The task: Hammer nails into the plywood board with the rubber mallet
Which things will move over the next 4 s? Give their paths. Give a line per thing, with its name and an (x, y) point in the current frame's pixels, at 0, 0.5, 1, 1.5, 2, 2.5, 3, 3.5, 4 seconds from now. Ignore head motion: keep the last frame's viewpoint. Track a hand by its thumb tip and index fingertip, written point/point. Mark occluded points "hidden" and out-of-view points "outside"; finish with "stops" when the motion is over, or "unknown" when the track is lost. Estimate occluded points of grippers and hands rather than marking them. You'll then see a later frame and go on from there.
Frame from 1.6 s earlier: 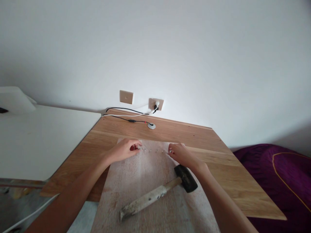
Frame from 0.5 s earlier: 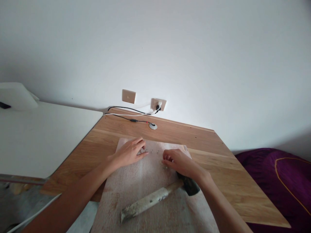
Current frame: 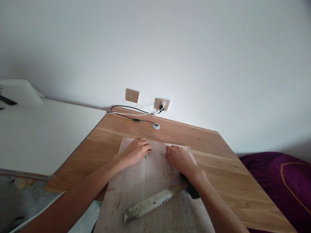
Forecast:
left hand: (151, 150)/(149, 152) (149, 150)/(150, 153) (152, 152)/(148, 152) (153, 152)/(147, 152) (157, 168)/(147, 170) (150, 148)/(145, 154) (147, 145)/(143, 149) (143, 143)/(144, 145) outside/(155, 230)
right hand: (168, 152)/(168, 156) (161, 164)/(160, 167) (161, 150)/(164, 153) (165, 152)/(161, 153) (158, 159)/(157, 162) (155, 150)/(156, 154) (156, 159)/(156, 161) (190, 191)/(184, 185) (214, 215)/(211, 203)

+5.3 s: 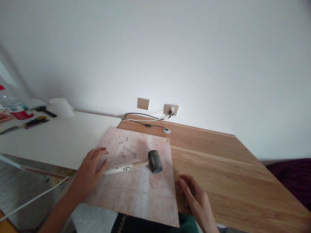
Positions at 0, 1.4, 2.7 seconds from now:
plywood board: (136, 173) (145, 172) (171, 190)
right hand: (182, 180)/(179, 179) (198, 186)/(191, 187) (237, 209)/(232, 210)

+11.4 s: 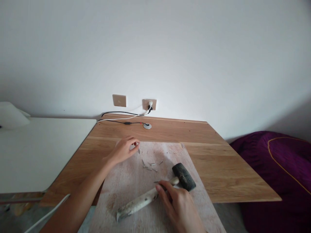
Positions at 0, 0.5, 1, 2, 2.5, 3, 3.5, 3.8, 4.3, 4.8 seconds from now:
rubber mallet with pale handle: (160, 189) (180, 194) (184, 196) (191, 199) (221, 175) (192, 159) (190, 158) stops
small metal nail: (139, 150) (140, 152) (154, 148) (174, 151) stops
left hand: (137, 145)/(138, 146) (140, 152)/(140, 153) (150, 148)/(154, 149) (174, 152)/(177, 153) (174, 154)/(176, 154) (172, 153)/(177, 150) stops
right hand: (158, 186)/(156, 188) (179, 191)/(172, 195) unknown

